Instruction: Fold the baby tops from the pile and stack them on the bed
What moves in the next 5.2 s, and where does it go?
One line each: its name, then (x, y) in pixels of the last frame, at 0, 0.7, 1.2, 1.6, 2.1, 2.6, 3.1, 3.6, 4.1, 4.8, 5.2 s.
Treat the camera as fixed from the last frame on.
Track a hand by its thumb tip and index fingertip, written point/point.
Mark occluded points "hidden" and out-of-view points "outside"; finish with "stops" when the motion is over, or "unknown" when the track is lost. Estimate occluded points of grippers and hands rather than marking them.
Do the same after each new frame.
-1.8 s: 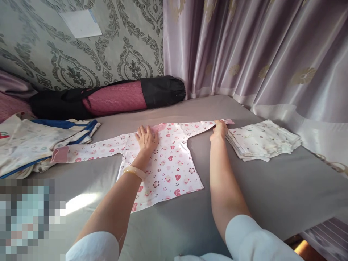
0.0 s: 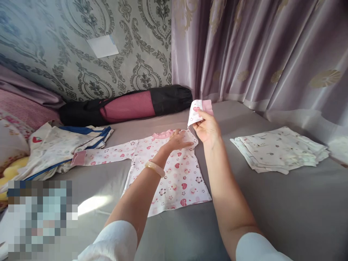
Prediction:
white and pink patterned baby top: (169, 168) (163, 171) (163, 169) (165, 169) (161, 170) (159, 170) (161, 169) stops
left hand: (192, 143)/(186, 132) (145, 138)/(152, 143) (149, 145)/(150, 141) (145, 143)/(143, 136) (141, 145)/(135, 136) (138, 145)/(134, 136) (149, 146)/(148, 137) (153, 148)/(152, 143) (151, 147)/(151, 142) (147, 145)/(147, 138) (154, 147)/(155, 143)
right hand: (196, 110)/(199, 108) (152, 146)/(152, 144) (178, 127)/(178, 127) (186, 127)/(188, 126) (163, 142)/(161, 138) (144, 149)/(146, 141) (156, 147)/(161, 138) (178, 138)/(184, 131) (176, 138)/(182, 131) (149, 145)/(149, 138) (161, 139)/(164, 133)

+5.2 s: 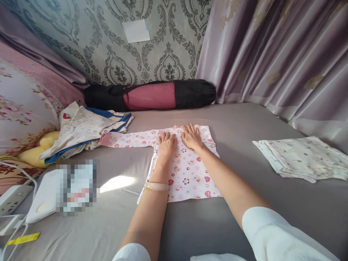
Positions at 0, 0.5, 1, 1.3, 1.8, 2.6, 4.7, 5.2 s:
white and pink patterned baby top: (184, 161) (184, 161) (184, 161) (185, 161) (186, 160) (185, 158) (189, 157) (190, 158)
left hand: (175, 139)/(176, 135) (174, 139)/(175, 135) (174, 140)/(176, 136) (174, 140)/(175, 137) (174, 140)/(174, 136) (176, 140)/(172, 135) (113, 142)/(110, 141) (112, 134)/(110, 134)
right hand: (182, 132)/(184, 126) (190, 130)/(194, 124) (207, 127)/(204, 125) (212, 144)/(211, 144) (215, 143)/(214, 143) (202, 148)/(203, 138) (163, 141)/(161, 139) (157, 137)/(157, 131)

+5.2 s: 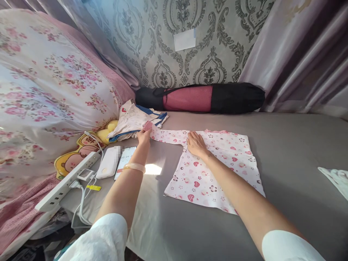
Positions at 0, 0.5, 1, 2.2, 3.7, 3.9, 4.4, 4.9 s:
left hand: (151, 129)/(149, 129) (148, 114)/(147, 112) (158, 104)/(156, 103) (207, 138)/(211, 133) (199, 144)/(196, 139) (199, 144)/(194, 138) (207, 143)/(202, 135) (215, 142)/(211, 135)
right hand: (188, 139)/(188, 133) (188, 138)/(189, 132) (182, 138)/(187, 132) (226, 136)/(220, 138) (243, 144)/(239, 139) (245, 146)/(240, 140) (237, 144)/(234, 138) (218, 146)/(217, 138)

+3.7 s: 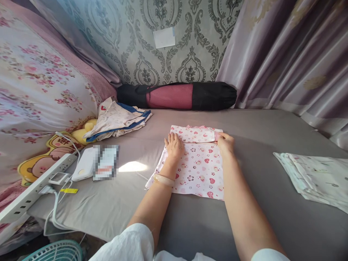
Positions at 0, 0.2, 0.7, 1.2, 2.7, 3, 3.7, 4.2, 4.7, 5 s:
left hand: (180, 139)/(178, 134) (181, 139)/(176, 134) (187, 137)/(183, 130) (195, 136)/(192, 130) (188, 136)/(188, 129) (188, 136)/(188, 130) (188, 135)/(186, 129) (186, 134)/(182, 129) stops
right hand: (219, 137)/(216, 133) (220, 138)/(216, 133) (213, 137)/(211, 132) (198, 140)/(197, 133) (192, 136)/(191, 129) (191, 137)/(190, 130) (195, 136)/(198, 129) (201, 135)/(206, 129) (207, 133)/(211, 128) (208, 135)/(213, 130)

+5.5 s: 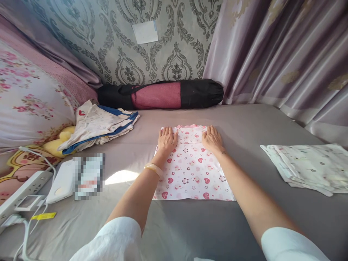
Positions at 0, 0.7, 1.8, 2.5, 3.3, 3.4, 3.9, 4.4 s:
white and pink patterned baby top: (189, 160) (189, 160) (189, 160) (189, 160) (189, 160) (189, 160) (187, 165) (188, 169)
left hand: (177, 133)/(171, 128) (184, 140)/(183, 133) (180, 136)/(177, 130) (179, 152)/(177, 141) (163, 166)/(161, 153) (161, 168)/(158, 155) (152, 183)/(144, 188) (153, 189)/(146, 182)
right hand: (205, 133)/(209, 127) (194, 137)/(193, 130) (195, 138)/(194, 131) (197, 155)/(197, 144) (213, 163)/(215, 151) (216, 166)/(218, 155) (227, 188)/(230, 192) (227, 188)/(229, 187)

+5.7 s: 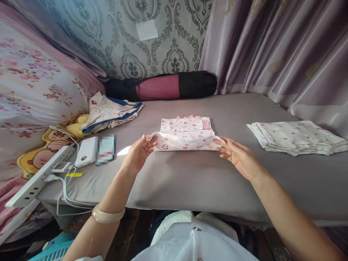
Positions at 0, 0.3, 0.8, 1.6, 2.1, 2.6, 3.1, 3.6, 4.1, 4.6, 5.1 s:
left hand: (146, 135)/(152, 137) (148, 127)/(156, 128) (152, 119)/(159, 120) (152, 115)/(160, 116) (153, 116)/(157, 118) (173, 119)/(172, 116) (184, 128)/(184, 122) (183, 127)/(184, 122) (183, 126)/(185, 121) (182, 127)/(181, 122) (178, 125)/(174, 120)
right hand: (227, 141)/(219, 138) (220, 133)/(214, 126) (214, 121)/(207, 119) (212, 116)/(207, 116) (210, 116)/(208, 115) (199, 117)/(197, 114) (185, 128)/(183, 121) (185, 127)/(184, 121) (184, 127)/(182, 121) (187, 126)/(186, 120) (191, 126)/(191, 120)

